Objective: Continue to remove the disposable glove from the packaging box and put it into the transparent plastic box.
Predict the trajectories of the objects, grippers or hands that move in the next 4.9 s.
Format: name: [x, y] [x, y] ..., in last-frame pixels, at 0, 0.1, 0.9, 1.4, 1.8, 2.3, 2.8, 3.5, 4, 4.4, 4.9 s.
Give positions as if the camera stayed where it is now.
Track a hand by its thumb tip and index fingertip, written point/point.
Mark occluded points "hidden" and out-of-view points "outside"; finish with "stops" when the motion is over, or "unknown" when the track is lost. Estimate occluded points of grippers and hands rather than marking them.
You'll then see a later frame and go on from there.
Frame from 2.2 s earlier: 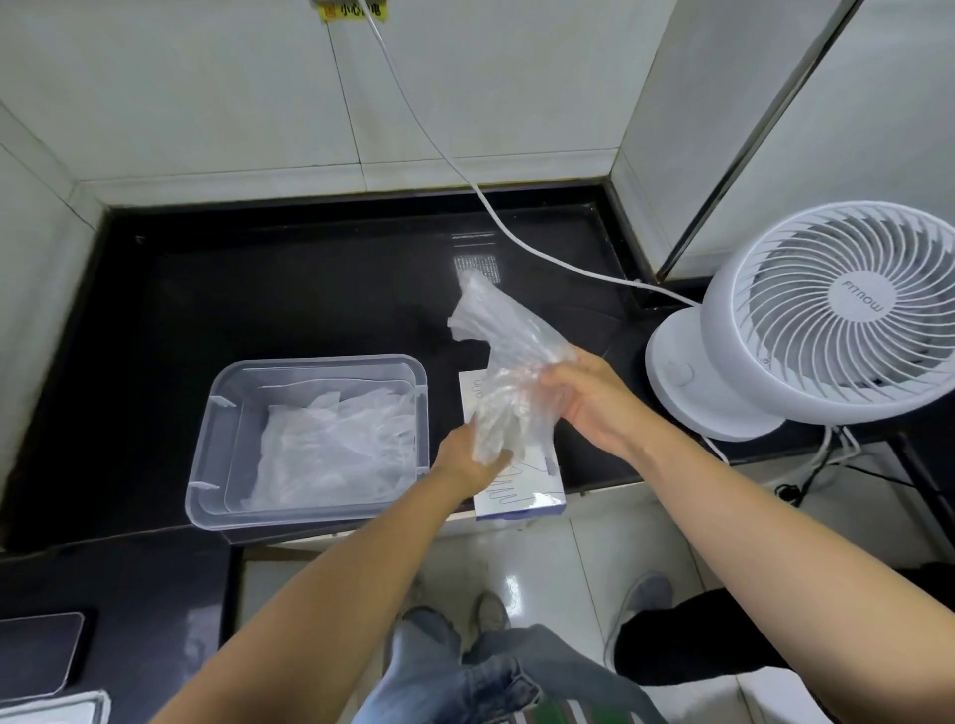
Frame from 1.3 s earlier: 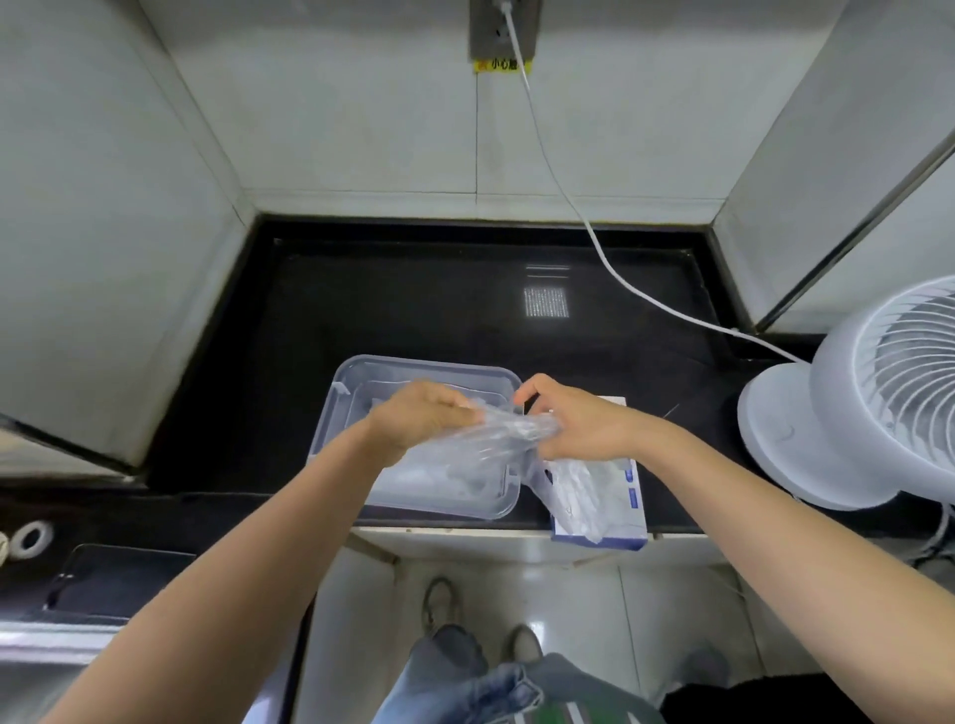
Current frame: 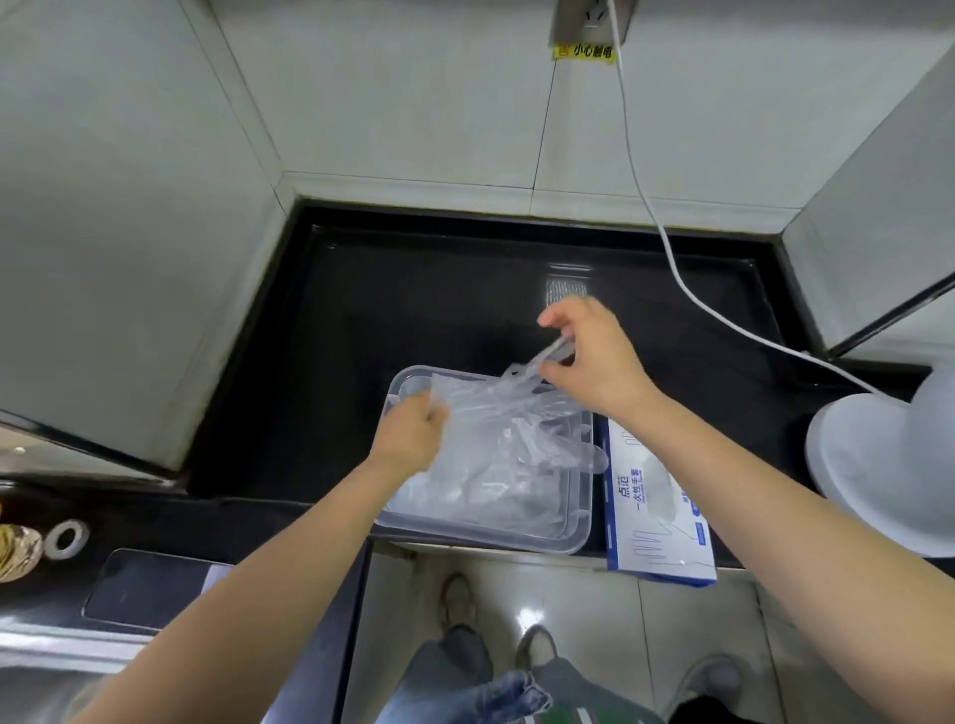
clear disposable glove: [500, 425] [506, 440] [484, 463] [487, 470] [520, 482] hidden hidden hidden hidden hidden hidden
clear disposable glove: hidden hidden hidden hidden hidden hidden [668, 491] [679, 492] [688, 476] [737, 427] [688, 462]
left hand: [435, 406]/[438, 422] [432, 413]/[432, 407] [473, 502]/[453, 428] [466, 512]/[440, 414] [524, 410]/[519, 413] [659, 533]/[638, 471] [661, 543]/[641, 465] [654, 544]/[637, 460] [655, 546]/[637, 462] [652, 544]/[634, 461] [612, 364]/[664, 439]
right hand: [545, 363]/[542, 327] [509, 362]/[498, 344] [496, 478]/[475, 432] [514, 487]/[529, 429] [632, 419]/[625, 433] [661, 493]/[660, 487] [657, 504]/[680, 516] [679, 485]/[709, 509] [686, 445]/[687, 466] [794, 405]/[762, 402] [731, 421]/[705, 415]

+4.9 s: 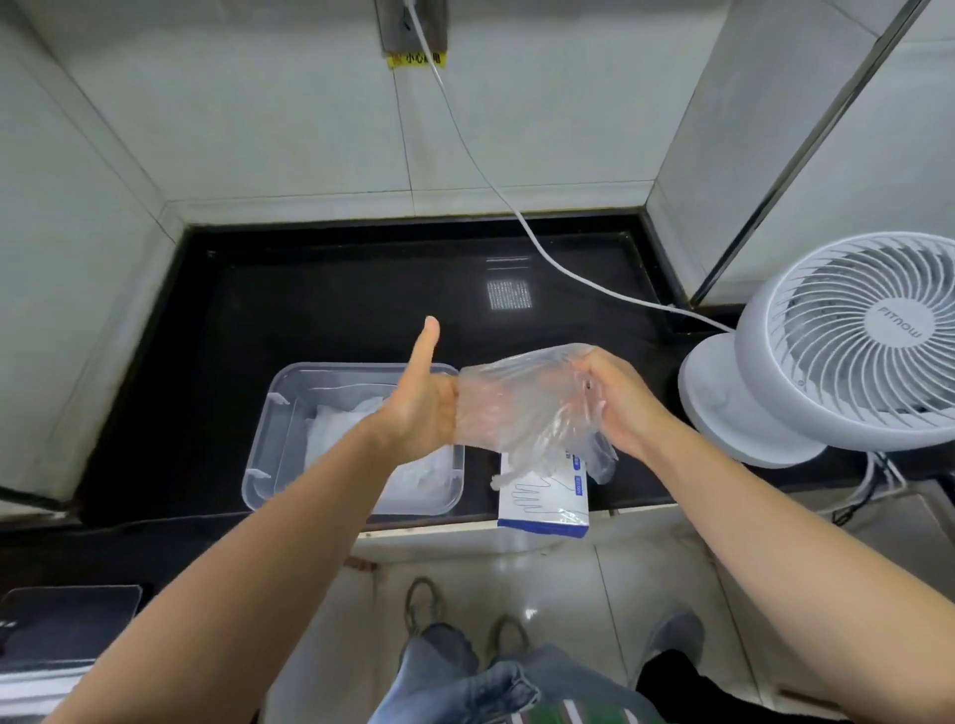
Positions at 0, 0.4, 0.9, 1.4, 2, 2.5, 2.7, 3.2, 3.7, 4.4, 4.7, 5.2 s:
clear disposable glove: [534, 406] [422, 422] [378, 445] [387, 452] [390, 457] hidden hidden hidden hidden hidden hidden hidden
clear disposable glove: hidden hidden hidden hidden hidden hidden hidden [519, 435] [540, 440] [556, 405] [545, 406] [448, 434]
left hand: [447, 327]/[511, 389] [377, 379]/[391, 398] [326, 422]/[323, 407] [380, 478]/[371, 423] [365, 460]/[349, 439] [488, 440]/[485, 427] [469, 433]/[480, 420] [530, 486]/[492, 418] [542, 491]/[505, 415] [540, 490]/[501, 417] [524, 433]/[532, 423] [400, 381]/[409, 398]
right hand: [569, 365]/[549, 363] [462, 396]/[464, 382] [379, 448]/[372, 415] [402, 467]/[398, 419] [387, 414]/[373, 404] [538, 459]/[545, 436] [539, 452]/[536, 448] [518, 439]/[524, 436] [532, 429]/[529, 435] [558, 347]/[552, 347] [529, 369]/[516, 331] [443, 388]/[444, 356]

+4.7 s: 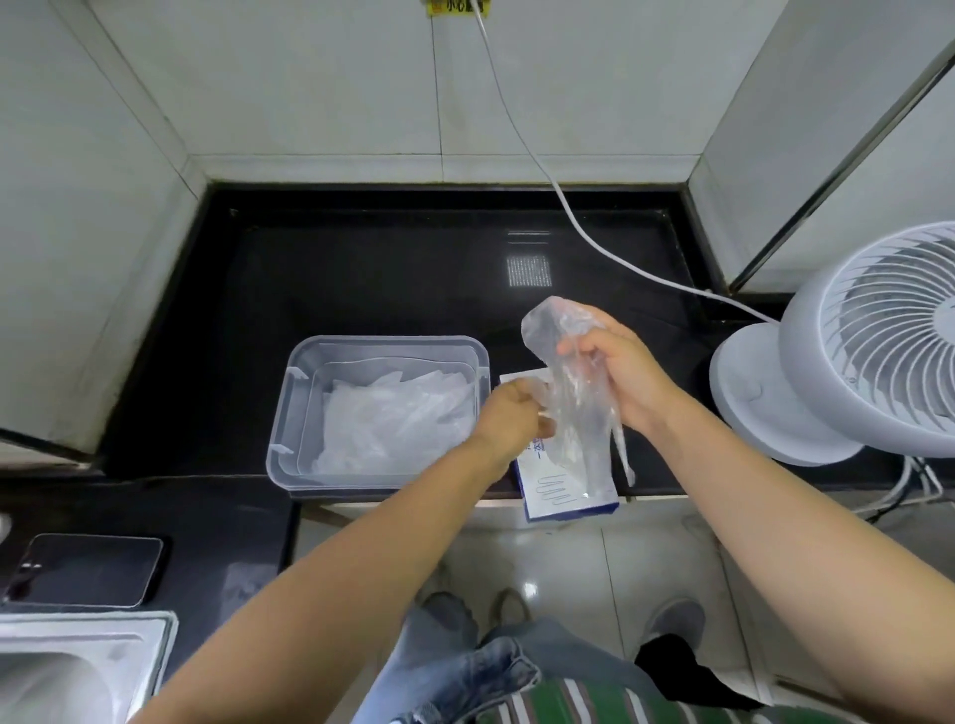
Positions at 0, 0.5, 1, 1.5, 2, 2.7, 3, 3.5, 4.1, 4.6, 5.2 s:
clear disposable glove: [575, 388] [473, 411] [416, 415] [397, 426] [400, 423] [422, 425] hidden hidden hidden hidden hidden
left hand: [549, 415]/[558, 404] [426, 354]/[433, 372] [378, 371]/[373, 394] [342, 420]/[334, 382] [388, 451]/[379, 396] [415, 382]/[411, 376] [524, 417]/[529, 397] [559, 479]/[532, 426] [553, 477]/[527, 416] stops
right hand: [561, 349]/[549, 308] [470, 363]/[472, 330] [443, 391]/[435, 347] [415, 458]/[409, 402] [406, 441]/[404, 391] [477, 341]/[467, 348] [548, 431]/[553, 439] [556, 443]/[556, 453] [561, 412]/[561, 428] [559, 412]/[567, 427] [582, 450]/[580, 460]

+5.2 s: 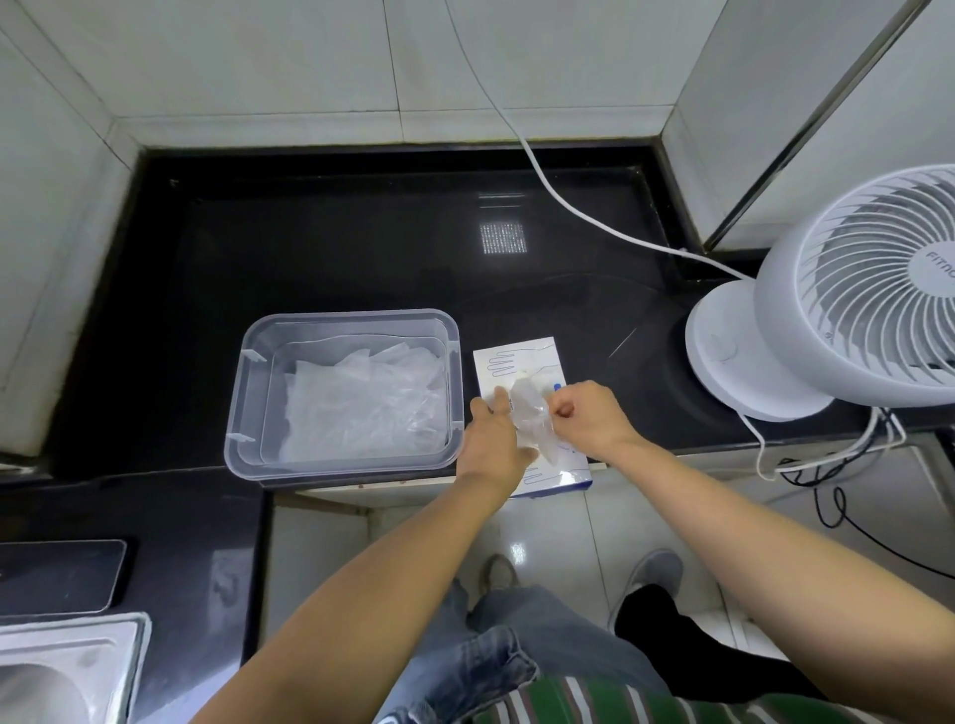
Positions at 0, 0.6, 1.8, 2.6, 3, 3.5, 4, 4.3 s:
clear disposable glove: [534, 418] [537, 393] [565, 321] [446, 308] [352, 333] [360, 389] [375, 404] [369, 402]
left hand: [530, 448]/[501, 385] [532, 448]/[504, 388] [537, 440]/[499, 385] [398, 348]/[402, 380] [303, 336]/[307, 351] [303, 387]/[298, 350] [346, 408]/[344, 374] [357, 452]/[342, 384]
right hand: [561, 420]/[559, 430] [554, 376]/[556, 387] [616, 295]/[592, 295] [468, 331]/[442, 336] [418, 338]/[408, 344] [372, 393]/[352, 388] [393, 428]/[389, 367] [387, 441]/[371, 422]

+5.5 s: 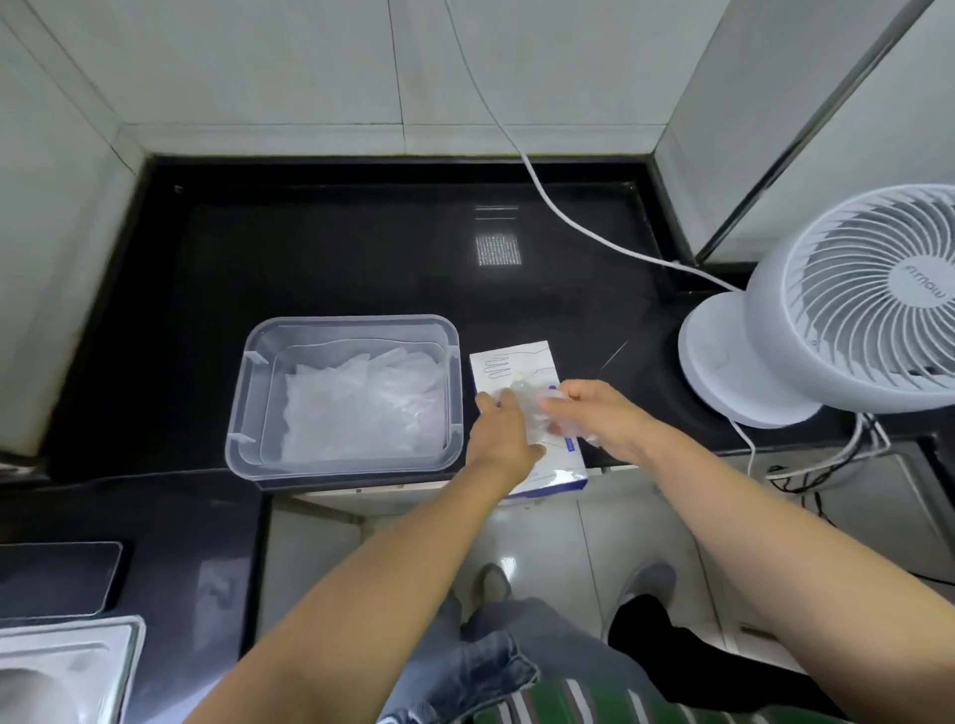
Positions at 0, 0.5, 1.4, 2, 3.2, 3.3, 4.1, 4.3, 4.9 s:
clear disposable glove: [546, 411] [555, 395] [563, 387] [550, 325] [376, 384] [388, 409] [364, 412] [365, 408] hidden
left hand: [538, 446]/[509, 399] [529, 453]/[511, 393] [530, 451]/[508, 386] [525, 354]/[523, 344] [306, 353]/[306, 381] [314, 367]/[322, 373] [349, 441]/[333, 371] [346, 459]/[321, 384] [437, 345]/[437, 348]
right hand: [531, 404]/[544, 420] [541, 396]/[537, 400] [582, 342]/[575, 357] [593, 291]/[561, 304] [419, 260]/[402, 258] [356, 329]/[338, 333] [366, 434]/[354, 387] [384, 442]/[385, 384] [531, 376]/[549, 379]

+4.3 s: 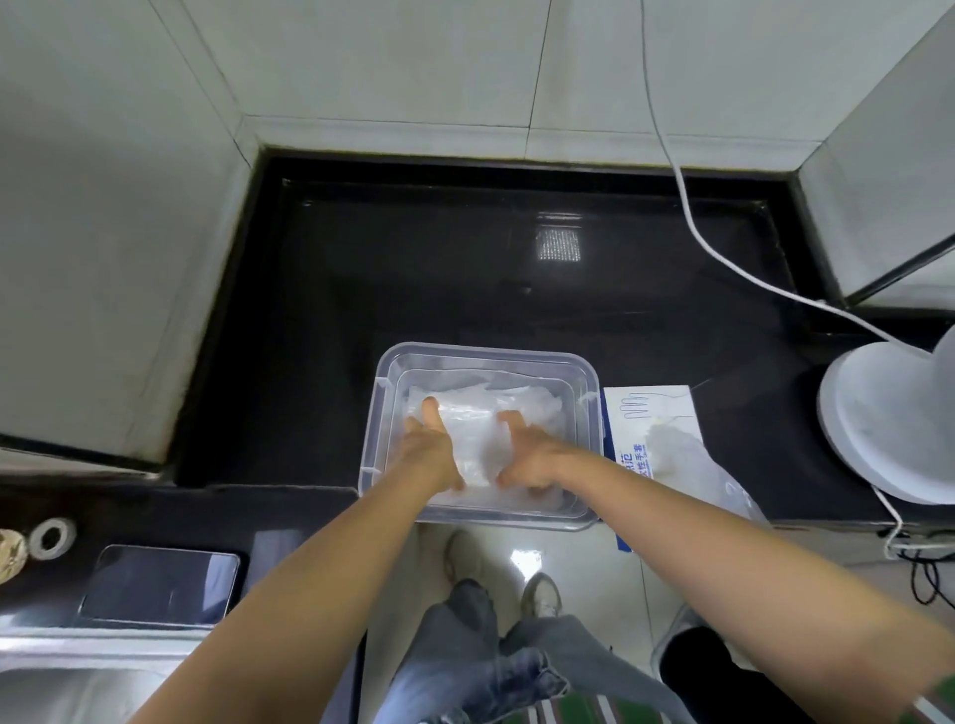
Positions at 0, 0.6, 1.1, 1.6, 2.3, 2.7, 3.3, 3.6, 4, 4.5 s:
clear disposable glove: [695, 470] [695, 470] [668, 467] [722, 409] [695, 428] [637, 394] [581, 413] [579, 408] [547, 419] [493, 412]
clear disposable glove: hidden hidden hidden hidden hidden [681, 497] [670, 478] [690, 493] stops
left hand: [456, 488]/[430, 405] [590, 396]/[587, 397] [646, 507]/[636, 444] [649, 510]/[636, 437] [699, 429]/[699, 440] [618, 386]/[638, 410] [555, 378]/[579, 392] [558, 382]/[579, 387] [481, 347]/[530, 389] [429, 399]/[432, 409]
right hand: [500, 477]/[496, 411] [678, 432]/[696, 435] [700, 451]/[722, 475] [779, 393]/[760, 432] [724, 430]/[722, 441] [679, 461]/[674, 465] [662, 465]/[660, 439] [652, 374]/[624, 383] [571, 424]/[588, 425] [578, 379]/[569, 337]

